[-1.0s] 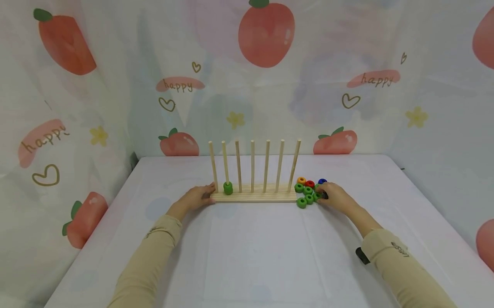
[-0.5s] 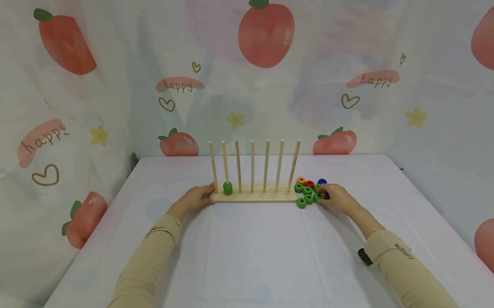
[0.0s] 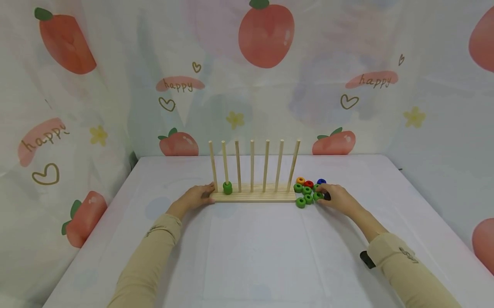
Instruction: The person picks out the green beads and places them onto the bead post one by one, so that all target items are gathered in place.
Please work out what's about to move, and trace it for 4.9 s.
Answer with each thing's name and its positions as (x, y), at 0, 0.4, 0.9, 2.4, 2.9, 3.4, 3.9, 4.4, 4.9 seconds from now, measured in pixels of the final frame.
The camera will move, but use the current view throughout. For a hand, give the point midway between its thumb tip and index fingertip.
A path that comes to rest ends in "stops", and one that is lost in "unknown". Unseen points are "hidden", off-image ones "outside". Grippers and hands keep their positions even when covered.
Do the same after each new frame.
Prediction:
green wooden bead: (317, 196) (316, 194) (312, 193) (281, 185) (269, 180) (254, 174) (246, 168) (239, 158) (231, 145)
right hand: (325, 197) (324, 193) (319, 193) (288, 186) (277, 181) (263, 174) (255, 168) (247, 158) (239, 146)

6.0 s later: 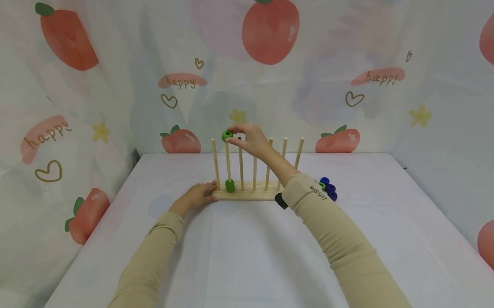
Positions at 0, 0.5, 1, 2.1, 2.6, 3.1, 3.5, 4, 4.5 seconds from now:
green wooden bead: (227, 135) (229, 179) stops
right hand: (235, 137) (235, 138) (237, 138) (264, 143) (278, 152) (294, 159) (306, 167) (313, 181) (320, 190)

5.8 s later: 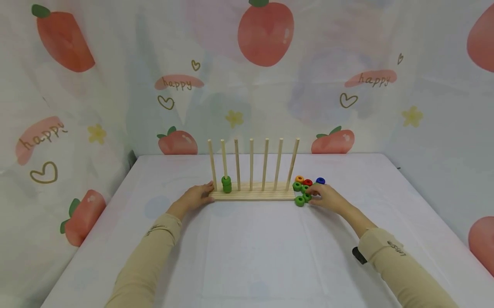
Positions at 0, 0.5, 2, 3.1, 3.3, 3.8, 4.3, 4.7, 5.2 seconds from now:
green wooden bead: (307, 198) (307, 197) (303, 187) (276, 181) (270, 177) (252, 172) (238, 165) (231, 155) (226, 139)
right hand: (316, 198) (314, 198) (311, 188) (285, 181) (277, 178) (260, 173) (246, 166) (239, 156) (235, 140)

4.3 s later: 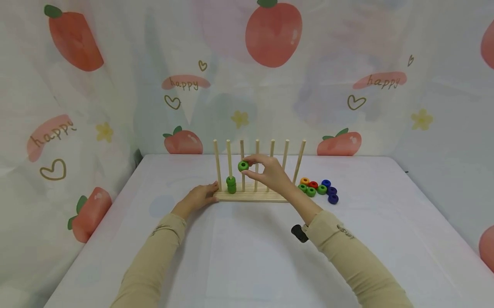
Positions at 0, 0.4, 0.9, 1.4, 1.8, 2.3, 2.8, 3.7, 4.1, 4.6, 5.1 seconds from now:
green wooden bead: (243, 166) (236, 155) (231, 140) (229, 136) (231, 176) stops
right hand: (252, 167) (244, 157) (240, 140) (238, 137) (237, 140) (237, 141) (243, 142) (276, 153) (294, 160) (308, 172) (315, 188)

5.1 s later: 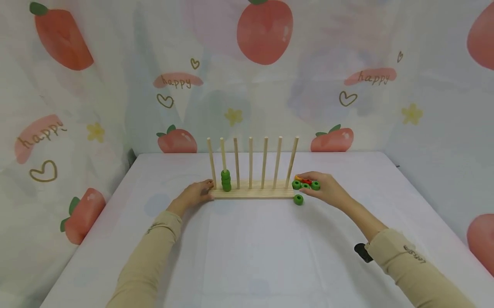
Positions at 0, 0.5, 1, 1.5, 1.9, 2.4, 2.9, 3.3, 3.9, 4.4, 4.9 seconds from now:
green wooden bead: (298, 199) (298, 199) (298, 199) (298, 199) (299, 200) (300, 200) (291, 194) (285, 190) (273, 185) (260, 179) (244, 172)
right hand: (308, 184) (307, 196) (308, 200) (306, 200) (308, 200) (309, 199) (300, 195) (293, 190) (280, 185) (268, 180) (253, 172)

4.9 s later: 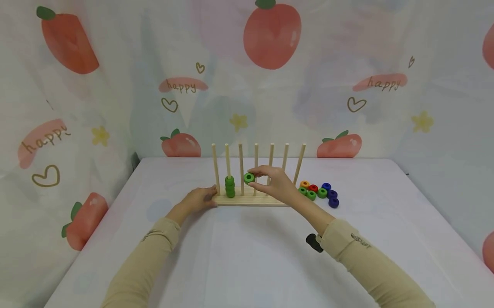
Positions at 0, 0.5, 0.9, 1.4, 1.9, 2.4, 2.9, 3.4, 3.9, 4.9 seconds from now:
green wooden bead: (249, 178) (237, 167) (231, 152) (226, 141) (226, 151) (229, 174) stops
right hand: (258, 179) (246, 167) (241, 153) (235, 142) (234, 141) (233, 142) (233, 142) (246, 143) (264, 143) (312, 144)

